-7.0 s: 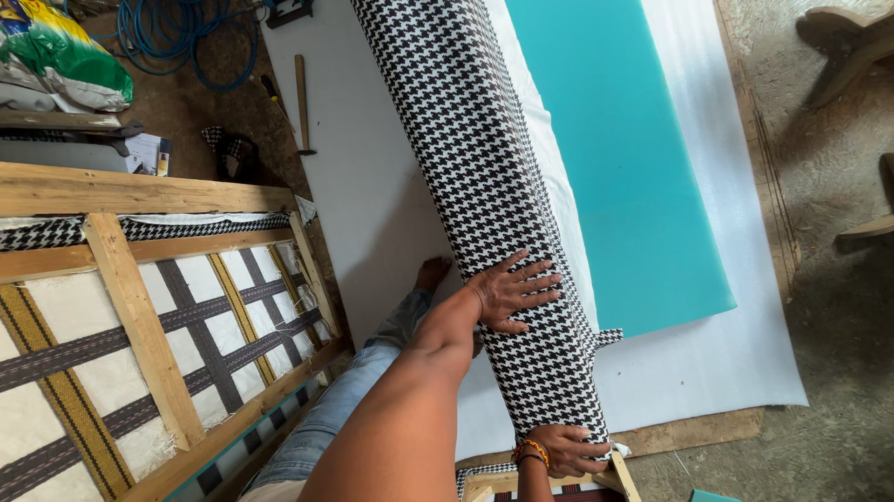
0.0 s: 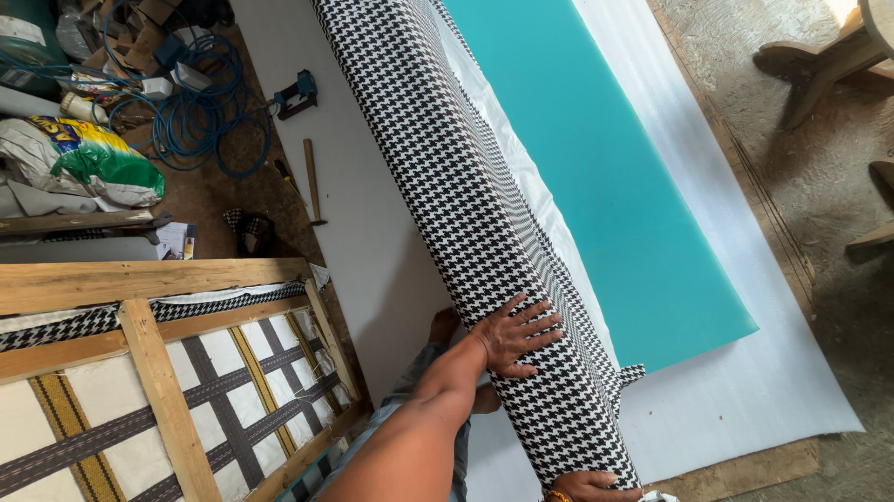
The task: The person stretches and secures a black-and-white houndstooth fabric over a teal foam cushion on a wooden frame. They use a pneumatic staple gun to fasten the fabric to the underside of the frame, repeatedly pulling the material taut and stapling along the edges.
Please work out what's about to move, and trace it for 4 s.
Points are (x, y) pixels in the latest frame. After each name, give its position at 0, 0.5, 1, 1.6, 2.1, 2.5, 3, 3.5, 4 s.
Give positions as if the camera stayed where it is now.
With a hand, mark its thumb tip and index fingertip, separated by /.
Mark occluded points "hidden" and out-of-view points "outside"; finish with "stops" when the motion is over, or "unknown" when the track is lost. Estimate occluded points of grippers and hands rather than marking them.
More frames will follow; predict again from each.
houndstooth fabric cover with white lining: (468, 223) (468, 231) (470, 237) (482, 246) (492, 258) (493, 263) (490, 260) (489, 268) (491, 272)
left hand: (535, 370)/(558, 330) (535, 371)/(559, 330) (536, 370)/(560, 329) (534, 369)/(559, 329) (439, 235)/(423, 225) (427, 225)/(437, 223) (421, 226)/(417, 218) (431, 230)/(411, 224) (440, 227)/(438, 220)
right hand: (624, 474)/(653, 490) (621, 477)/(648, 495) (626, 479)/(648, 497) (620, 480)/(646, 497) (625, 481)/(652, 495) (628, 483)/(654, 496) (622, 484)/(647, 498) (621, 488)/outside (625, 495)/outside

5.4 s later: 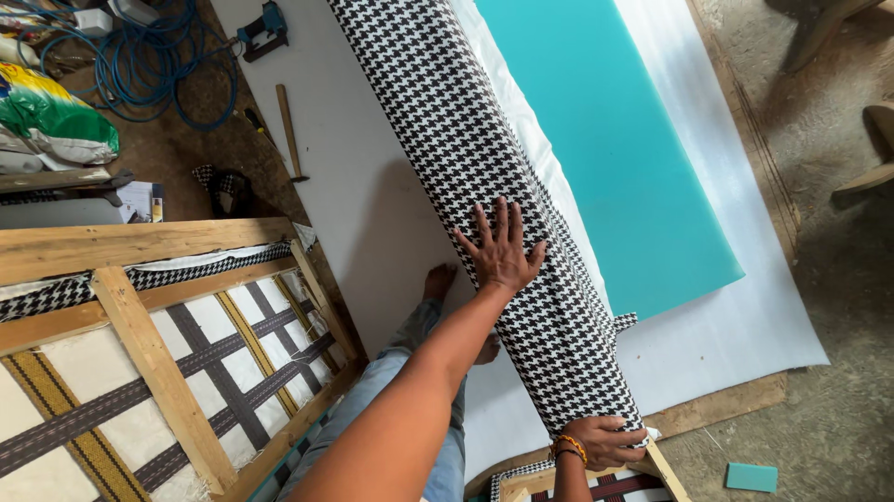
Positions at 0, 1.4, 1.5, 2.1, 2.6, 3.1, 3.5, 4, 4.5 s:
houndstooth fabric cover with white lining: (482, 188) (488, 186) (482, 175) (514, 188) (632, 279) (443, 101) (515, 131) outside outside
left hand: (542, 239)/(515, 199) (570, 291)/(572, 240) (568, 285)/(573, 235) (311, 320)/(296, 313) (431, 283)/(425, 257) (427, 140)/(428, 103) (415, 137)/(429, 129) (250, 223)/(262, 235) (228, 75)/(240, 89)
right hand: (629, 419)/(652, 432) (624, 408)/(651, 425) (635, 403)/(668, 420) (604, 400)/(595, 399) (793, 274)/(792, 270) (434, 175)/(439, 95) (539, 147)/(540, 130) outside outside

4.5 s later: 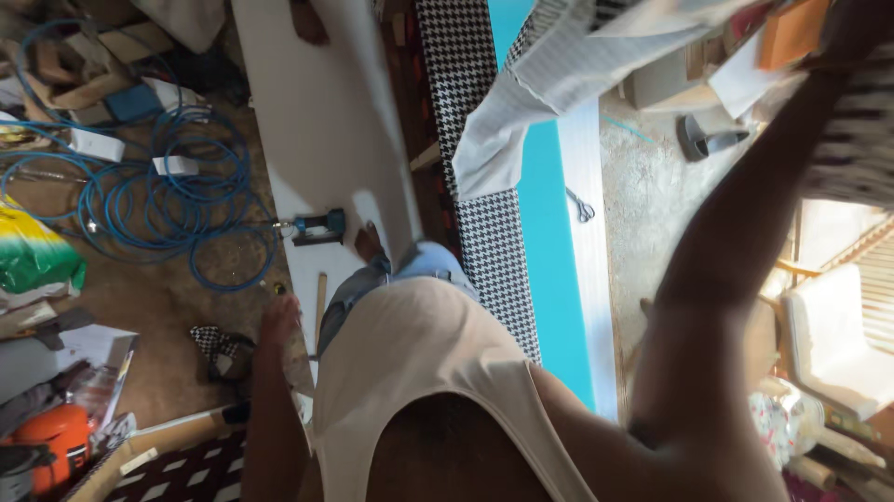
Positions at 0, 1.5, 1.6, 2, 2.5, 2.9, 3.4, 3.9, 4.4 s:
houndstooth fabric cover with white lining: (587, 63) hidden outside outside stops
houndstooth upholstery fabric: (489, 237) (489, 237) (489, 237) (489, 237) (489, 237) (489, 237) (487, 214) (499, 221) (498, 230)
left hand: (300, 288)/(302, 294) (200, 190)/(192, 193) (198, 197)/(196, 202) (208, 121)/(204, 124) (341, 31)/(358, 36) (426, 119)/(456, 127) (425, 97)/(464, 109) (449, 115)/(486, 128) (451, 142)/(485, 153)

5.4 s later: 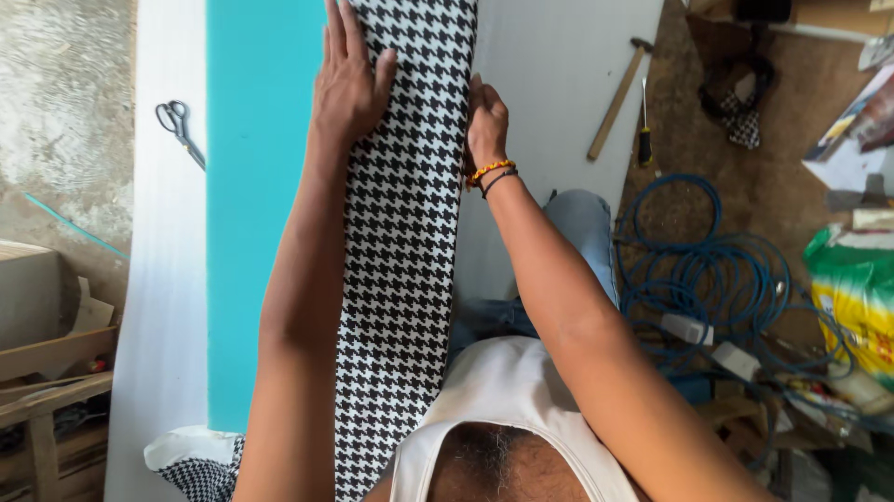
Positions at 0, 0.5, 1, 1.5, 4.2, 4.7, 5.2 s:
houndstooth upholstery fabric: (408, 153) (401, 181) (413, 176) (366, 130) (338, 287) (332, 288) hidden
blue pneumatic staple gun: (582, 217) (582, 217) (582, 217) (582, 217) (442, 200) (507, 227) (438, 284)
left hand: (395, 43)/outside (467, 77)/(473, 67) (433, 57)/(413, 4) (432, 92)/(439, 48) (371, 180)/(371, 164) (322, 178)/(325, 129) (352, 201)/(335, 183)
right hand: (477, 64)/(460, 84) (469, 69)/(452, 78) (458, 67)/(438, 75) (416, 82)/(407, 65) (444, 220)/(440, 217) (533, 229)/(530, 209) (448, 294)/(447, 284)

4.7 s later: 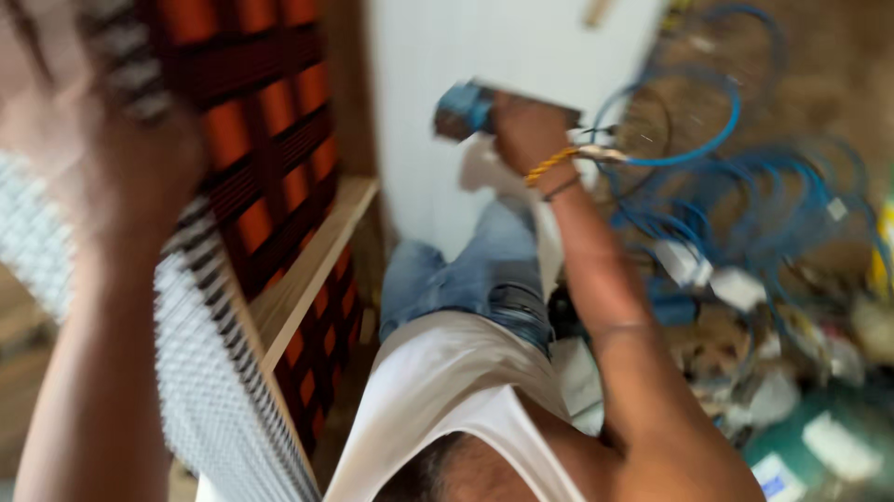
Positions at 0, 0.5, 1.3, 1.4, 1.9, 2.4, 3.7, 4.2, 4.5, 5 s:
houndstooth upholstery fabric: (182, 279) hidden hidden hidden hidden hidden (226, 419) stops
blue pneumatic staple gun: (482, 112) (412, 205) (505, 314) (508, 326) (518, 303) (442, 257) (475, 236) stops
left hand: (130, 129)/(97, 52) (206, 141)/(190, 106) (393, 285)/(418, 255) (397, 293)/(423, 262) (429, 335)/(427, 284) (405, 290)/(401, 289) (483, 257)/(471, 251) stops
right hand: (503, 127)/(500, 98) (399, 209)/(399, 196) (485, 248)/(442, 234) (494, 262)/(453, 249) (508, 221)/(465, 220) (668, 201)/(657, 201) (673, 147)/(690, 136) unknown

